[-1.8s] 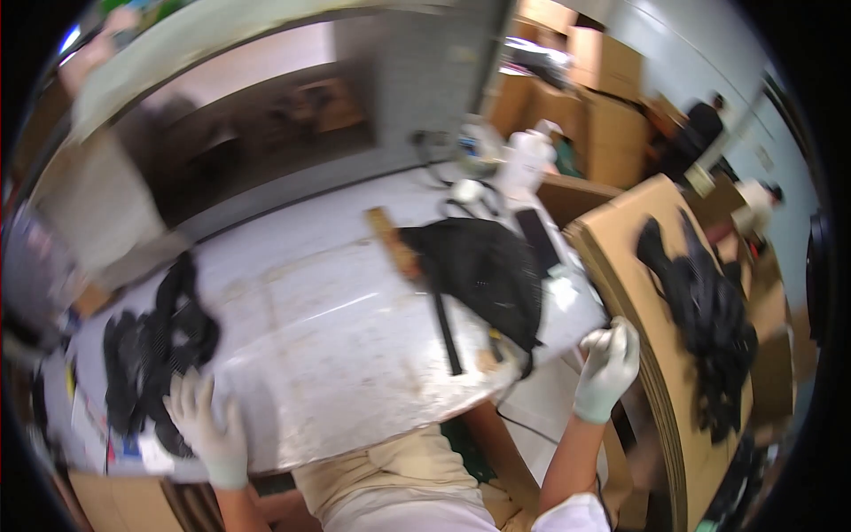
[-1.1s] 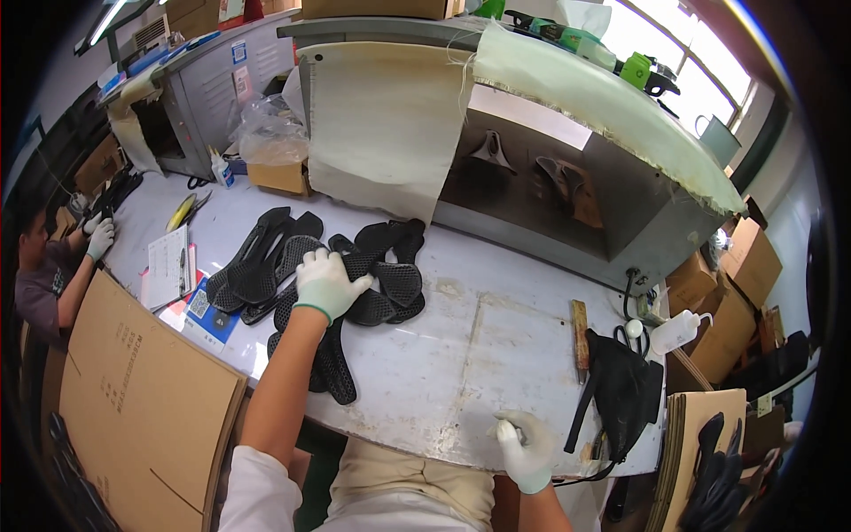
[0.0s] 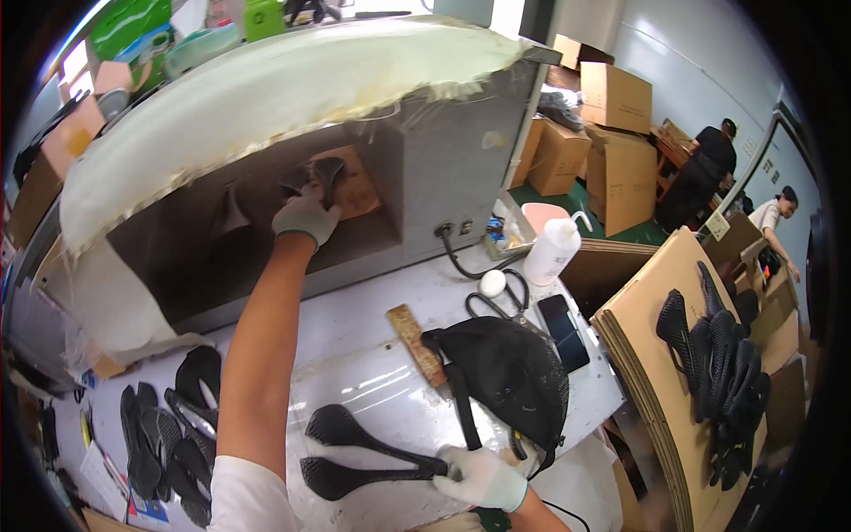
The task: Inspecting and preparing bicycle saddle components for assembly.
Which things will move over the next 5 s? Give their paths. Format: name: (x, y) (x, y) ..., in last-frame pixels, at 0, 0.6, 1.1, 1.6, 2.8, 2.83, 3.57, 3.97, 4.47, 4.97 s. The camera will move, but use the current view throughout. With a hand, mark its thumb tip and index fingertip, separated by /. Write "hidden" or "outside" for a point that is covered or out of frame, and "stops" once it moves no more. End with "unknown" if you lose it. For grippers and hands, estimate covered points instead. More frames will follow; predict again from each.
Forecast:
black honeycomb saddle pad: (366, 455) (424, 432) (345, 177) (328, 174) stops
black honeycomb saddle pad: (316, 177) (288, 365) (316, 462) (316, 462) (316, 462) (316, 462) (316, 462) (316, 462) (316, 462) (312, 480)
black saddle base shell: (233, 209) (233, 209) (233, 209) (233, 209) (370, 390) (363, 386) (377, 423) (410, 454) (418, 470) (398, 502)
black saddle base shell: hidden hidden hidden hidden hidden hidden hidden (226, 374) (242, 203) (242, 203)
left hand: (337, 205)/(311, 188) (296, 435)/(262, 394) (324, 522)/(301, 506) (322, 522)/(307, 511) unknown
right hand: (437, 481)/(447, 468) (512, 436)/(507, 429) (385, 196)/(374, 204) (247, 229)/(241, 239) (388, 448)/(386, 417) (381, 446)/(377, 416) (442, 444)/(415, 423) (457, 484)/(459, 466) (465, 500)/(456, 475) outside/(420, 527)

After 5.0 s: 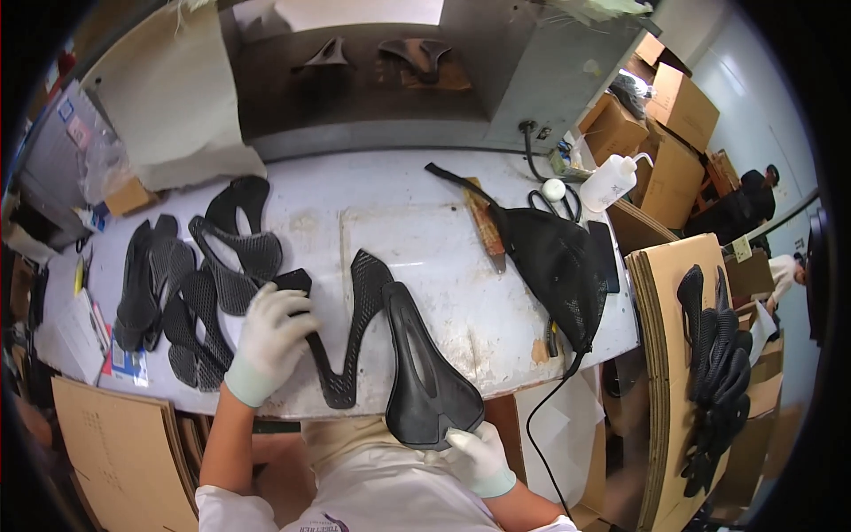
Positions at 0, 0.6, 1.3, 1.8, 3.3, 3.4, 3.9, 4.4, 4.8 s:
black honeycomb saddle pad: (340, 332) (259, 364) (380, 357) (383, 361) (381, 383) (387, 386) (389, 393) stops
black saddle base shell: (425, 376) (379, 389) (372, 369) (374, 366) (374, 386) (376, 392) (378, 406) stops
left hand: (299, 343)/(312, 322) (264, 419)/(224, 387) (368, 383)/(358, 331) (367, 386)/(359, 337) (375, 358)/(376, 313) (382, 355)/(385, 307) (379, 355)/(379, 314) stops
right hand: (453, 434)/(433, 416) (428, 487)/(427, 475) (407, 380)/(403, 334) (409, 389)/(404, 345) (409, 418)/(398, 366) (437, 471)/(414, 420) (442, 469)/(419, 435) (449, 492)/(417, 438) (424, 463)/(412, 432)

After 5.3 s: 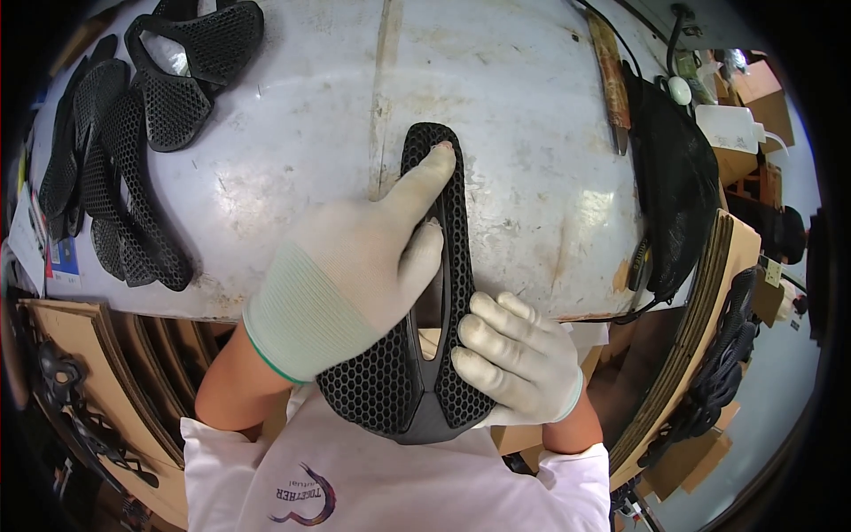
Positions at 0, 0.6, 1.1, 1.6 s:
left hand: (415, 234)/(429, 157) (344, 421)/(359, 334) (345, 439)/(361, 326) (355, 427)/(366, 340)
right hand: (454, 409)/(456, 353) (458, 391)/(453, 342) (467, 373)/(449, 341) (456, 387)/(447, 343)

